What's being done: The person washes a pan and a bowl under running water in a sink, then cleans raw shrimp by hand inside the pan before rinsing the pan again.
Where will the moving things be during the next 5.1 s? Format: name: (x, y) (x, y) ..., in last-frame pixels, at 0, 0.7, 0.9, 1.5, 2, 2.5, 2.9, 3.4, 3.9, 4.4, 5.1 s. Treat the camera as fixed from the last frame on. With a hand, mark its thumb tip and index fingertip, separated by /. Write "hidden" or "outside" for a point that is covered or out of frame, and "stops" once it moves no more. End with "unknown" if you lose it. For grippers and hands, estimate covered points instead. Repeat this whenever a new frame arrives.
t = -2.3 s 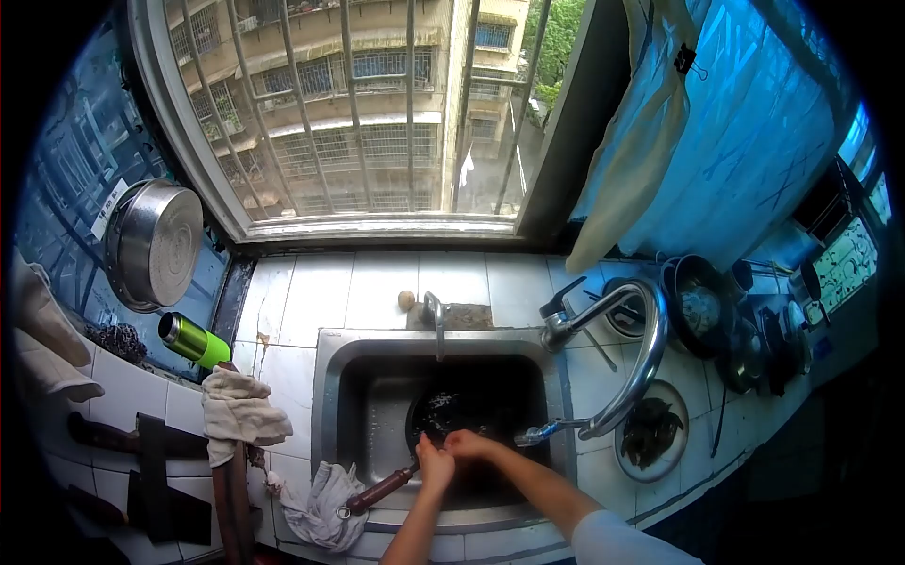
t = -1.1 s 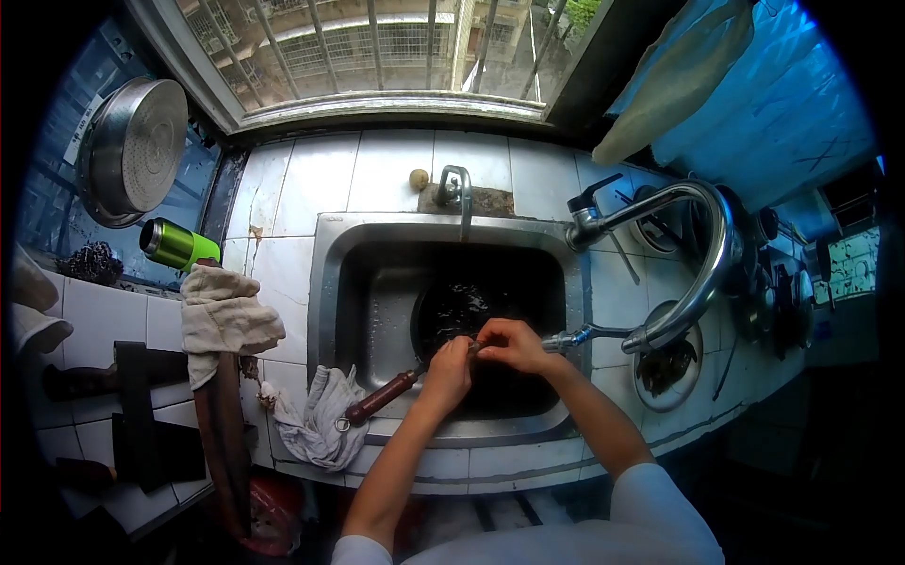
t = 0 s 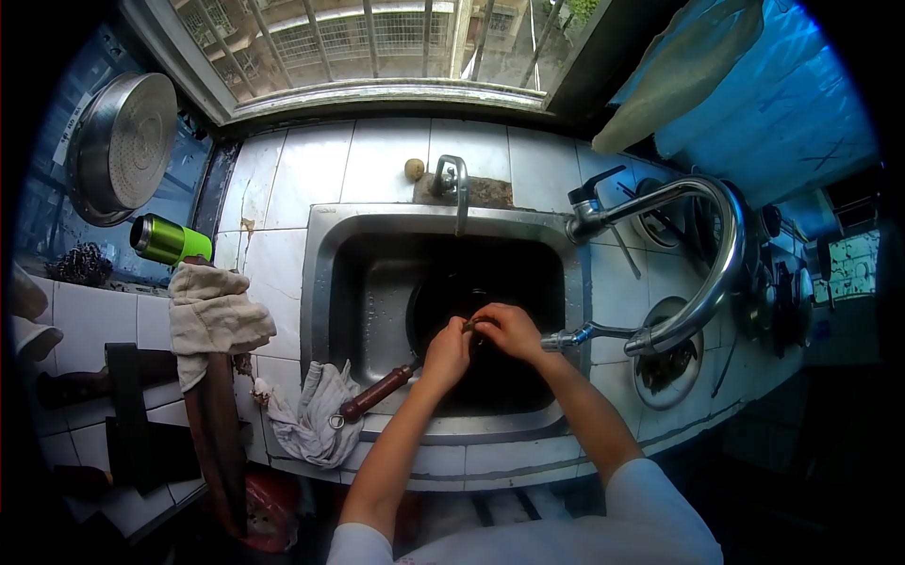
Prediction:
raw shrimp: (470, 326) (532, 307) (686, 350) hidden hidden hidden hidden hidden hidden hidden hidden
left hand: (467, 330)/(464, 327) (447, 349)/(449, 342) (449, 350)/(452, 344) (456, 347)/(458, 344) (464, 342)/(465, 315) (460, 327)/(454, 321) (463, 335)/(462, 338) (464, 347)/(466, 343) (465, 338)/(470, 343) (465, 322)/(466, 325) (469, 335)/(471, 329)
right hand: (480, 324)/(478, 318) (552, 318)/(556, 312) (684, 357)/(689, 346) (502, 320)/(511, 316) (479, 339)/(477, 329) (489, 338)/(489, 329) (485, 340)/(478, 319) (479, 343)/(478, 330) (478, 337)/(479, 330) (488, 296)/(489, 292) (488, 332)/(486, 320)

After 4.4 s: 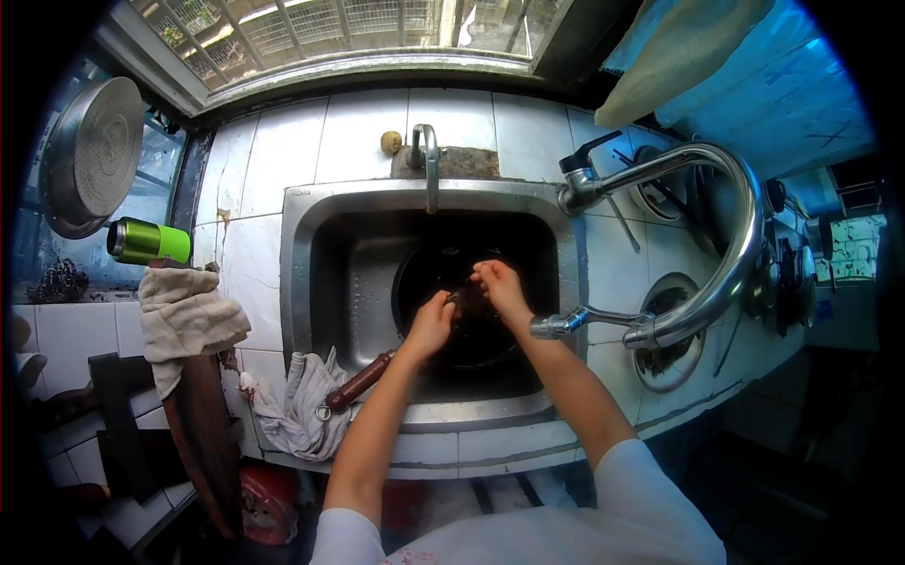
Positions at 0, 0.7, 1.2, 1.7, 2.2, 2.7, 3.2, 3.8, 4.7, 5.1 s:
raw shrimp: (465, 291) (465, 305) (467, 336) (460, 342) hidden hidden hidden hidden hidden hidden
raw shrimp: hidden hidden hidden hidden hidden (473, 296) (458, 304) (461, 325) (459, 317) (465, 304)
left hand: (452, 302)/(454, 305) (457, 317)/(459, 310) (461, 340)/(464, 331) (456, 350)/(457, 344) (458, 348)/(454, 335) (458, 330)/(453, 323) (451, 325)/(444, 313) (455, 334)/(454, 330) (457, 332)/(454, 326) (448, 322)/(444, 320)
right hand: (477, 273)/(478, 269) (476, 313)/(474, 300) (479, 341)/(478, 327) (470, 335)/(471, 334) (660, 346)/(662, 339) (491, 311)/(486, 302) (448, 310)/(452, 308) (470, 331)/(470, 317) (463, 308)/(463, 310) (477, 300)/(480, 295)

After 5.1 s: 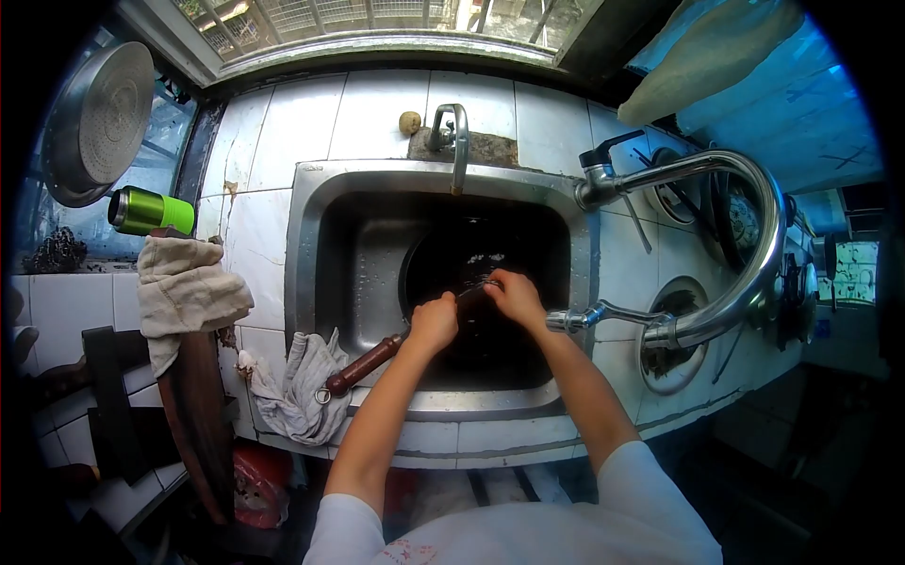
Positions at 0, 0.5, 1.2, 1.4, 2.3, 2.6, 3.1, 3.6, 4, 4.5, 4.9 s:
raw shrimp: (474, 292) (507, 291) hidden hidden hidden hidden hidden hidden hidden hidden hidden
raw shrimp: hidden hidden hidden (486, 297) (470, 302) (472, 308) (468, 308) (462, 278) (558, 300) (689, 333) (691, 360)
left hand: (455, 309)/(451, 307) (445, 316)/(446, 307) (475, 291)/(471, 284) (483, 309)/(481, 312) (470, 316)/(466, 314) (471, 317)/(469, 316) (470, 314)/(471, 317) (461, 289)/(460, 288) (439, 314)/(439, 312) (403, 346)/(390, 338) (405, 350)/(398, 342)
right hand: (486, 289)/(489, 284) (533, 300)/(536, 295) (618, 342)/(623, 326) (515, 315)/(504, 283) (480, 302)/(478, 293) (479, 316)/(478, 302) (477, 310)/(477, 304) (466, 275)/(466, 271) (512, 273)/(512, 268) (679, 340)/(693, 326) (683, 367)/(700, 351)

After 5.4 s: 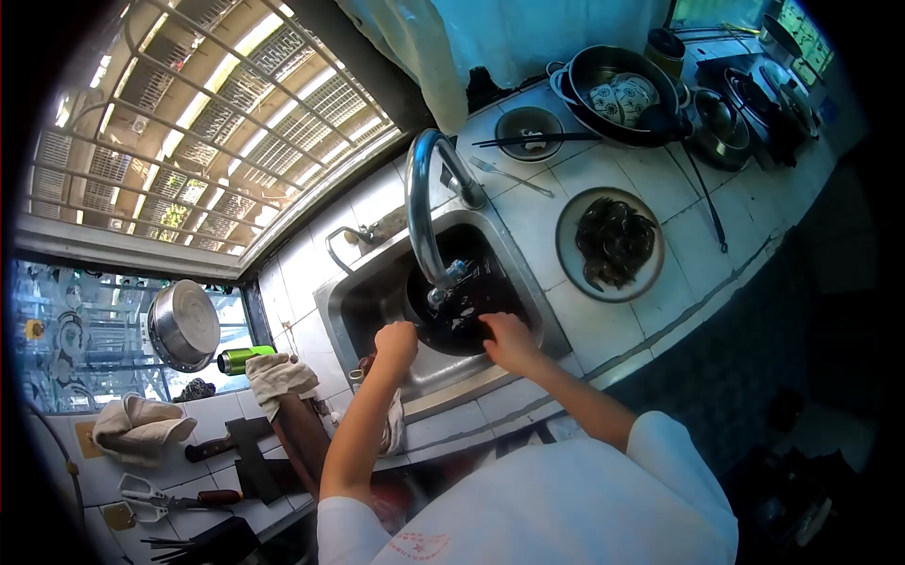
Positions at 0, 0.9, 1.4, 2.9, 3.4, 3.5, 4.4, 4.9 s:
black pan with wooden handle: (460, 301) (431, 320) (404, 314) (443, 332) (452, 327) (452, 330) (430, 320) (449, 320)
black faucet lever: hidden hidden hidden hidden (459, 147) (464, 149) (442, 157) (442, 157)
left hand: (409, 340)/(408, 341) (433, 340)/(416, 328) (406, 335)/(410, 321) (473, 435)/(464, 433) (485, 436)/(477, 432) (485, 435)/(477, 432) (458, 417)/(449, 413) (467, 431)/(456, 423)
right hand: (488, 340)/(486, 316) (401, 333)/(407, 328) (413, 331)/(404, 325) (478, 218)/(477, 217) (439, 146)/(438, 146) (459, 152)/(458, 151) (468, 366)/(471, 353) (418, 369)/(413, 340)

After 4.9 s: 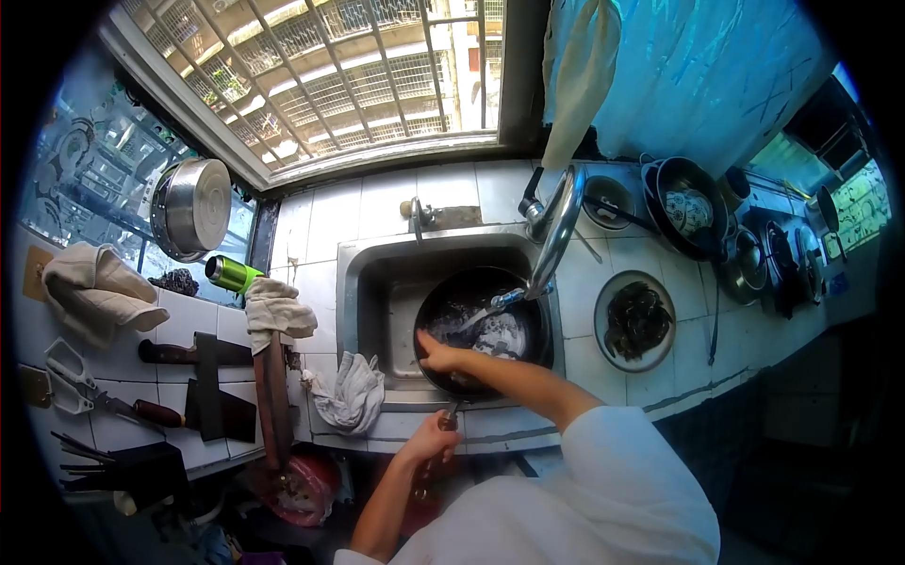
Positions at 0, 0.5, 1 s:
black pan with wooden handle: (478, 329) (447, 328) (457, 337)
left hand: (462, 438)/(453, 427) (437, 427)/(428, 417) (442, 432)/(432, 422)
right hand: (420, 363)/(423, 333) (501, 298)/(489, 284) (498, 280)/(499, 275)

